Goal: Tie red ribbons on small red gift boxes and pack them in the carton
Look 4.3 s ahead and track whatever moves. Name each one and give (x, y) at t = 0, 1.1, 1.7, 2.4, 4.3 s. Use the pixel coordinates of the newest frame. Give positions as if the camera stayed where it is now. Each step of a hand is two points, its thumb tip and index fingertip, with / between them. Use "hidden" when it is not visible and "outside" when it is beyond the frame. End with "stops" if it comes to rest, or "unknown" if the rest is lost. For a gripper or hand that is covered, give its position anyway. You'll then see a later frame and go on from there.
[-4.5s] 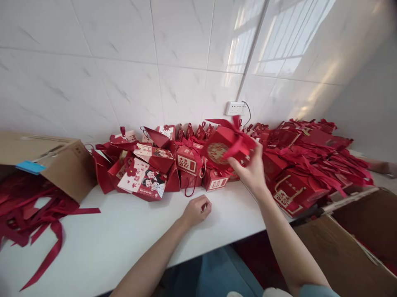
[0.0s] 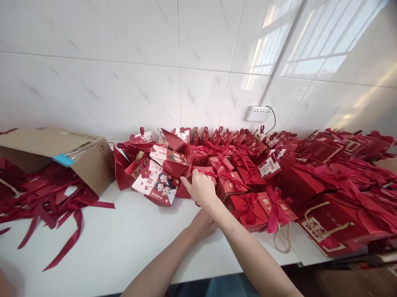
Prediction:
red and white cartoon couple gift box: (156, 183) (170, 200) (104, 206) (74, 207) (74, 207)
red gift box with gold lettering: (185, 186) (204, 227) (140, 236) (117, 205) (103, 193)
red and white cartoon couple gift box: (169, 160) (169, 160) (169, 160) (160, 170) (131, 205)
left hand: (218, 218)/(221, 220) (163, 212)/(158, 206) (105, 216)/(93, 213) (122, 227)/(112, 218) (129, 221)/(105, 214)
right hand: (185, 177)/(193, 178) (235, 217)/(239, 222) (144, 255)/(148, 231) (171, 182)/(167, 169) (201, 284)/(192, 292)

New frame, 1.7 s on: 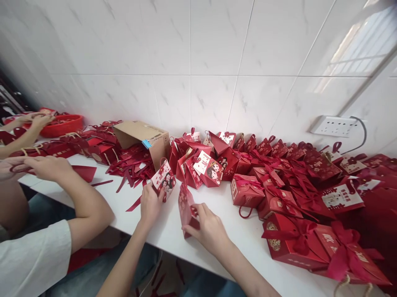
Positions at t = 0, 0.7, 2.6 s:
red and white cartoon couple gift box: (163, 180) (152, 173) (152, 173)
red gift box with gold lettering: (187, 210) (171, 182) (165, 170)
red and white cartoon couple gift box: (209, 168) (205, 164) (185, 186)
left hand: (163, 187)/(156, 182) (171, 199)/(165, 191) (178, 197)/(163, 185)
right hand: (186, 226)/(191, 210) (211, 177)/(210, 164) (229, 276)/(221, 276)

